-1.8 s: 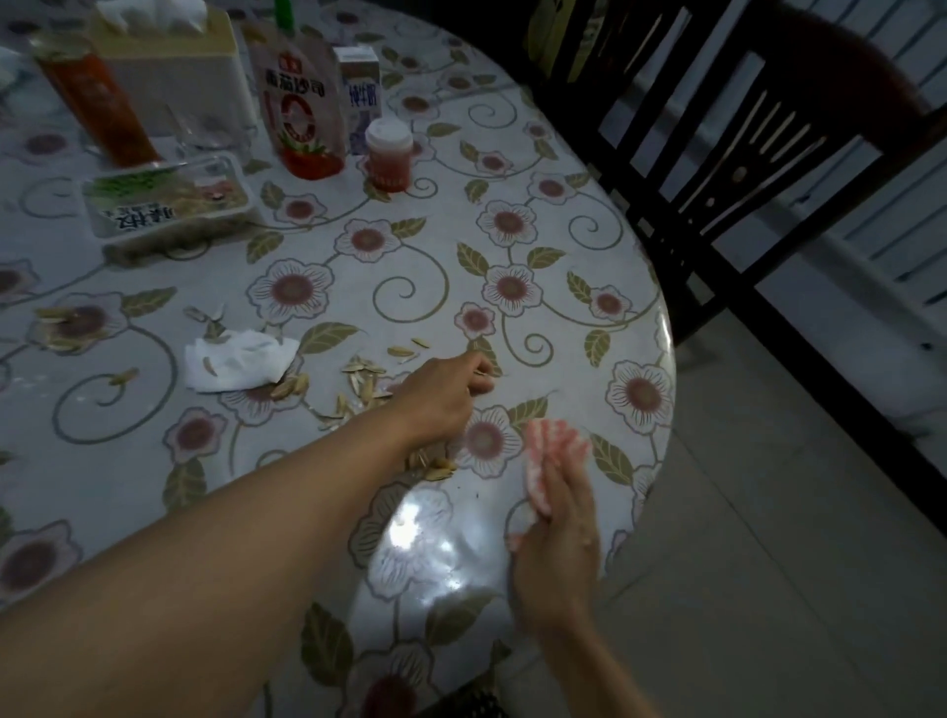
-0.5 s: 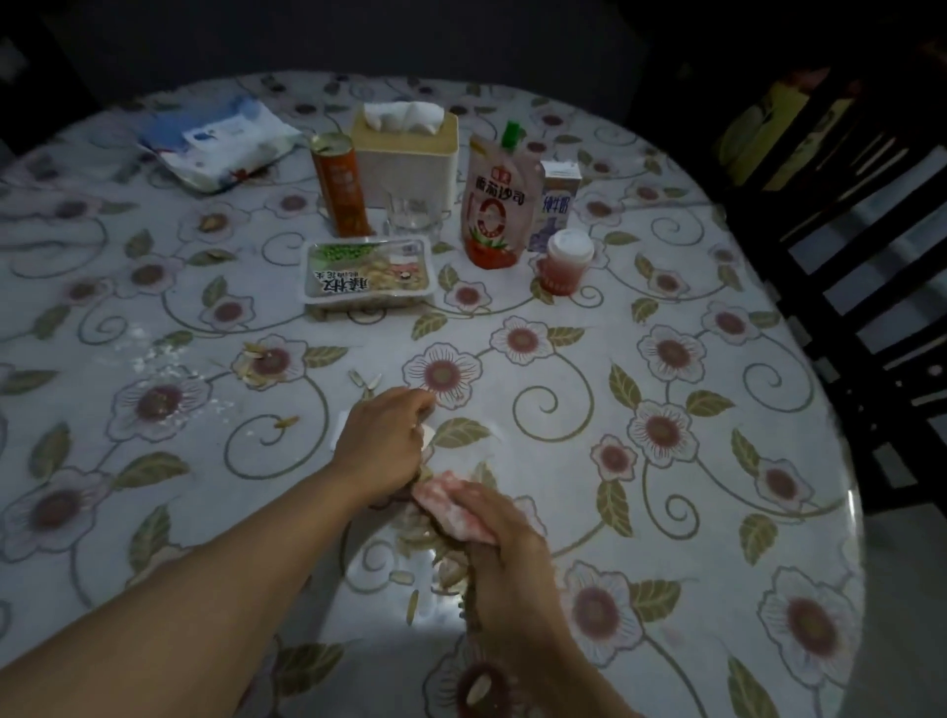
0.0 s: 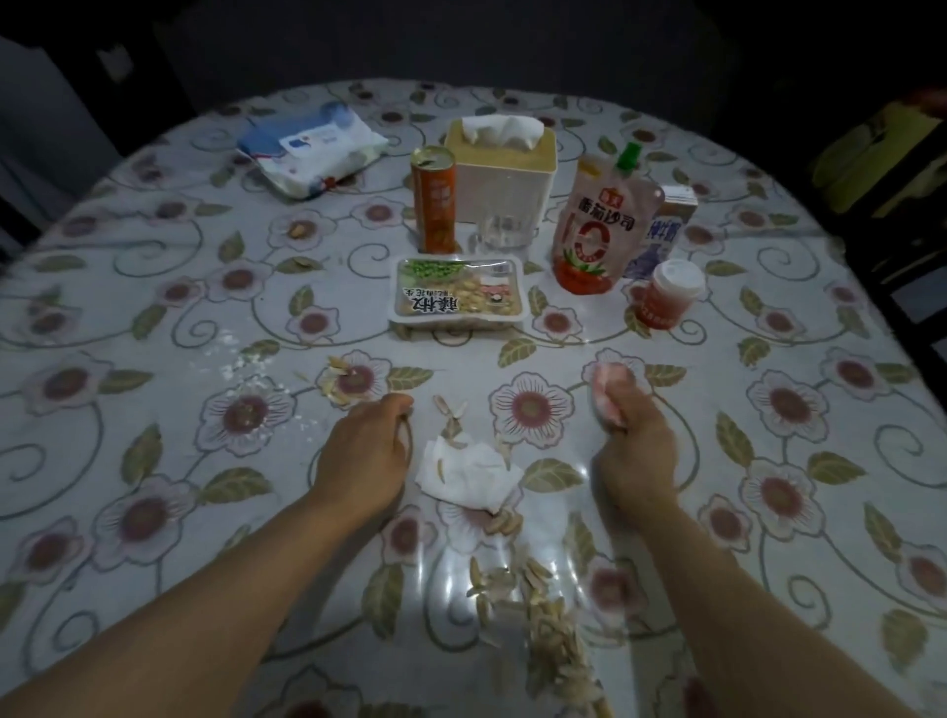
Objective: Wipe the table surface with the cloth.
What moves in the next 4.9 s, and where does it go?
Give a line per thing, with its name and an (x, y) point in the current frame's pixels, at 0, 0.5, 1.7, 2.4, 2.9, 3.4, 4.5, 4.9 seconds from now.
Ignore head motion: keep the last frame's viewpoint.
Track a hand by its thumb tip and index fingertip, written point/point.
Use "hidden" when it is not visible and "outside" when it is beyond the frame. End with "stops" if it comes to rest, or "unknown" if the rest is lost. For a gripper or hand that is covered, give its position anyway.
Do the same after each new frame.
pink and white cloth: (610, 391) (451, 405) (571, 358) (568, 309) (393, 285) (342, 444) (345, 275) (372, 237)
plastic tray of peanuts: (457, 292) (457, 292) (458, 292) (371, 266) (310, 251) (404, 289) (514, 328) (514, 328)
left hand: (390, 434)/(405, 396) (349, 393)/(377, 358) (400, 292)/(386, 315) (290, 271)/(295, 292) (228, 268)/(246, 286) (323, 293)/(333, 311) (252, 307)/(243, 287) (187, 300)/(187, 278)
right hand: (598, 422)/(592, 392) (468, 395)/(445, 385) (577, 400)/(580, 337) (574, 333)/(571, 308) (397, 289)/(385, 273) (365, 433)/(329, 426) (355, 273)/(335, 256) (376, 242)/(377, 229)

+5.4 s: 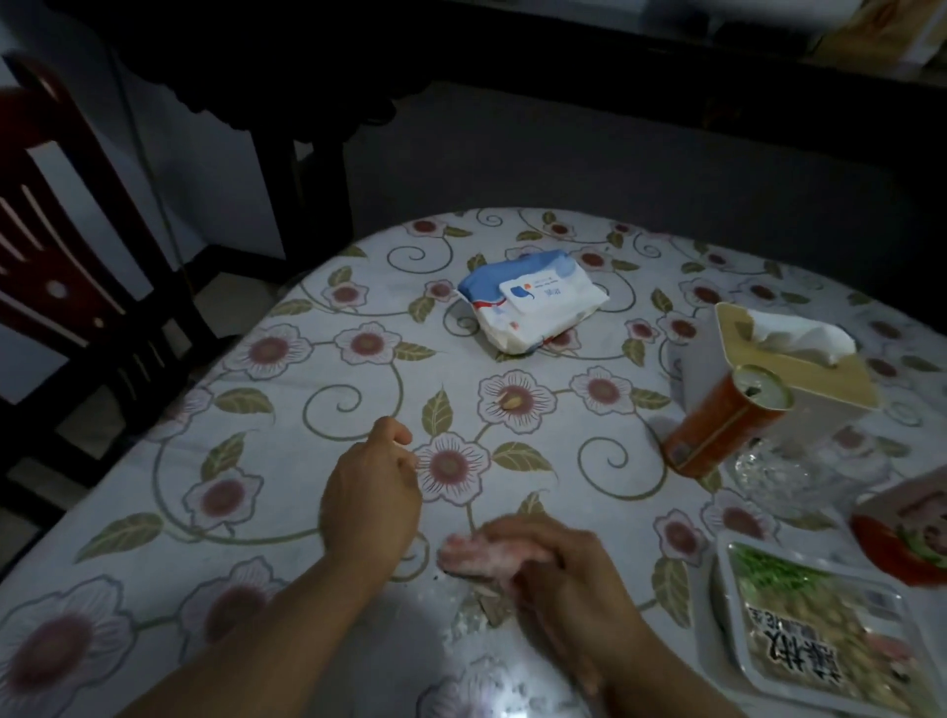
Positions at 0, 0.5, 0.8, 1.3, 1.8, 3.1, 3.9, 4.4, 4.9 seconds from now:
pink and white cloth: (491, 560) (558, 360) (418, 439) (432, 435) (290, 411) outside outside outside outside
left hand: (399, 450)/(404, 431) (355, 422)/(367, 399) (350, 445)/(368, 414) (265, 462)/(282, 429) (224, 478)/(253, 438) (9, 700)/(47, 630) outside outside outside
right hand: (540, 549)/(494, 542) (570, 388)/(553, 352) (439, 445)/(402, 429) (451, 423)/(401, 415) (330, 435)/(291, 404) outside outside outside outside

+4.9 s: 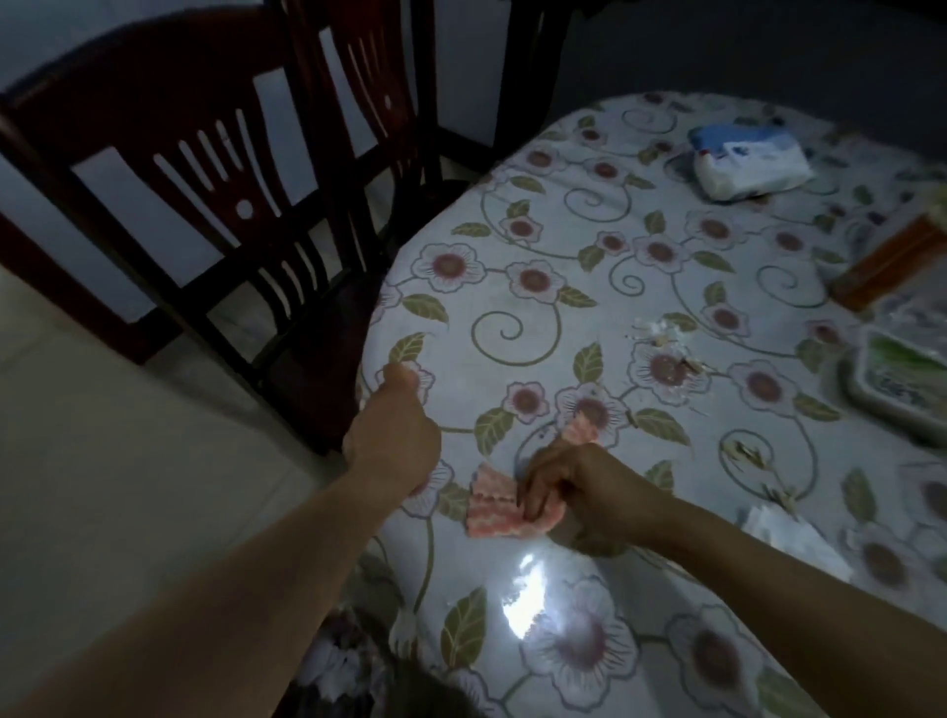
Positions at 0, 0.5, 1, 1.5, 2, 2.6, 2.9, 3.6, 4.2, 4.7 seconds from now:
pink and white cloth: (515, 497) (741, 264) (664, 296) (701, 422) (622, 261) (672, 433) (624, 277) (621, 527) (568, 497) (738, 342)
left hand: (411, 414)/(409, 377) (550, 339)/(554, 308) (563, 323)/(575, 299) (575, 346)/(590, 324) (549, 324)/(567, 293) (551, 350)/(570, 324) (533, 327)/(545, 297) (529, 397)/(536, 381) (496, 415)/(493, 388) (613, 400)/(625, 368)
right hand: (559, 490)/(527, 514) (761, 278)/(741, 241) (701, 318)/(668, 293) (730, 410)/(689, 401) (651, 291)/(608, 268) (699, 416)/(658, 410) (639, 272)/(614, 247) (661, 517)/(611, 524) (600, 501)/(555, 494) (763, 362)/(729, 319)

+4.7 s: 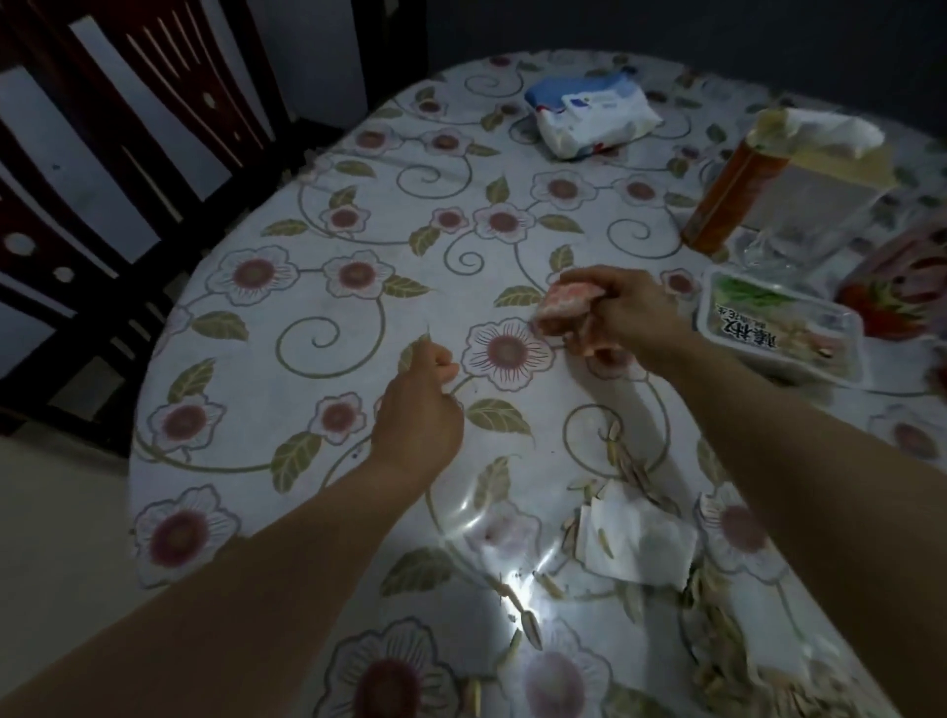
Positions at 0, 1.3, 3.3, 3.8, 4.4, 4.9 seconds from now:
pink and white cloth: (571, 308) (635, 407) (771, 620) outside outside (710, 680)
pile of seed shells: (725, 644) (725, 644) (739, 696) (548, 663) stops
left hand: (433, 399)/(446, 359) (516, 427)/(533, 392) (674, 547)/(706, 524) (685, 568)/(713, 554) (723, 699)/(767, 675) (612, 604)/(646, 577)
right hand: (598, 326)/(559, 284) (653, 434)/(636, 401) (816, 717)/(808, 642) outside outside outside

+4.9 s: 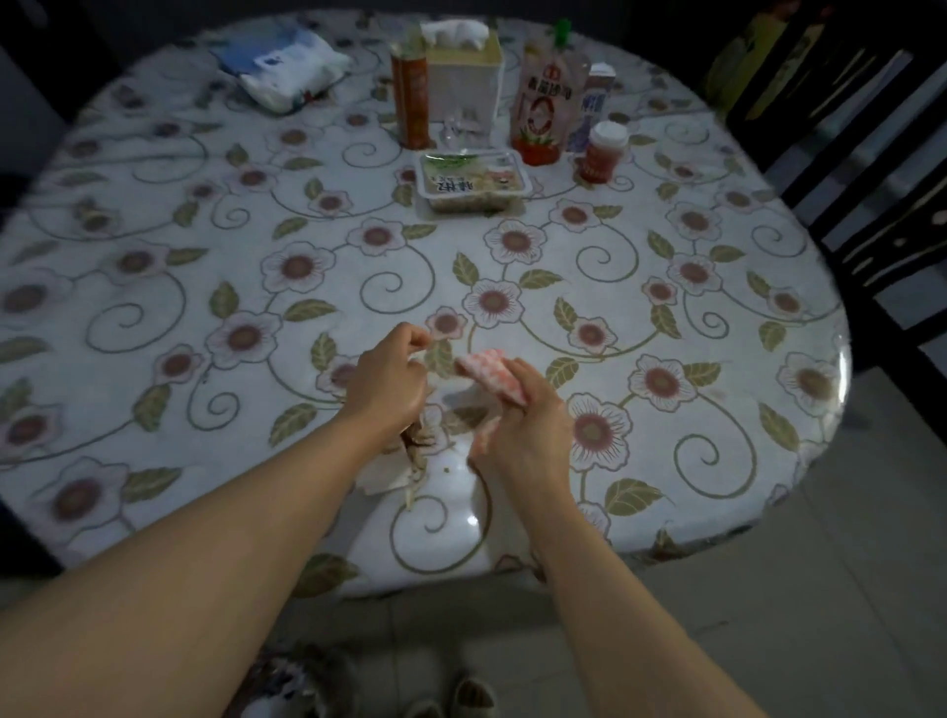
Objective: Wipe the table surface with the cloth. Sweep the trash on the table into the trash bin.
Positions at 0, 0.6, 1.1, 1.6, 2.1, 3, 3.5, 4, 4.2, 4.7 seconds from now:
pink and white cloth: (491, 379) (474, 384) (467, 397) stops
round trash bin with plastic liner: (293, 685) (293, 685) (293, 685) (293, 685) (293, 685) (306, 703) outside outside outside outside
left hand: (409, 358)/(426, 338) (290, 392)/(309, 359) (199, 492)/(200, 449) outside/(6, 647) outside outside outside outside outside outside
right hand: (519, 409)/(504, 364) (478, 381)/(470, 374) (339, 451)/(362, 406) (82, 665)/(126, 582) outside/(146, 691) (303, 692)/(292, 652) (297, 699)/(278, 662) outside/(217, 688) outside/(207, 681) outside/(345, 677)

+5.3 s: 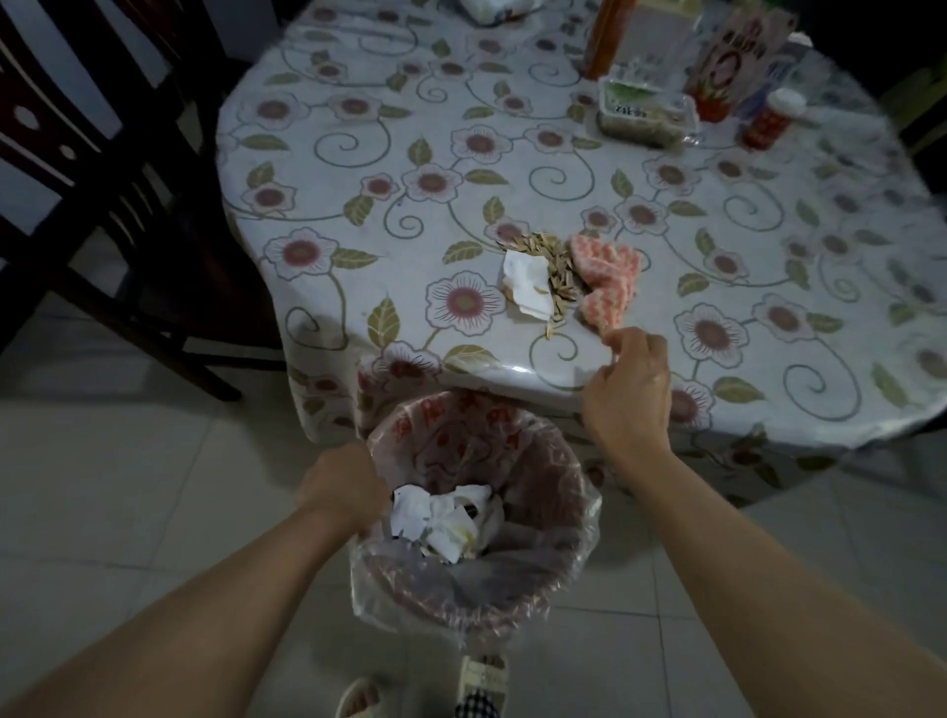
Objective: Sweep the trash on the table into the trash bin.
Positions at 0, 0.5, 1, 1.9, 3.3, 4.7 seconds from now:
pink and white cloth: (605, 278) (593, 275) (634, 249) (538, 297) (487, 405) (479, 454)
white used tissue: (528, 283) (528, 283) (528, 283) (494, 332) (483, 482) hidden
pile of seed shells: (553, 264) (553, 264) (553, 264) (522, 297) (510, 252) (510, 252)
round trash bin with plastic liner: (476, 512) (509, 478) (502, 474) (506, 465) (484, 480) (484, 461)
left hand: (381, 480)/(369, 479) (410, 461)/(412, 463) (406, 438)/(401, 440) (416, 419)/(406, 421) (410, 401)/(397, 420) (398, 406)/(400, 418)
right hand: (612, 372)/(615, 333) (598, 296)/(603, 255) (641, 264)/(643, 240) (559, 318)/(523, 283) (515, 416)/(501, 403) (476, 453)/(463, 441)

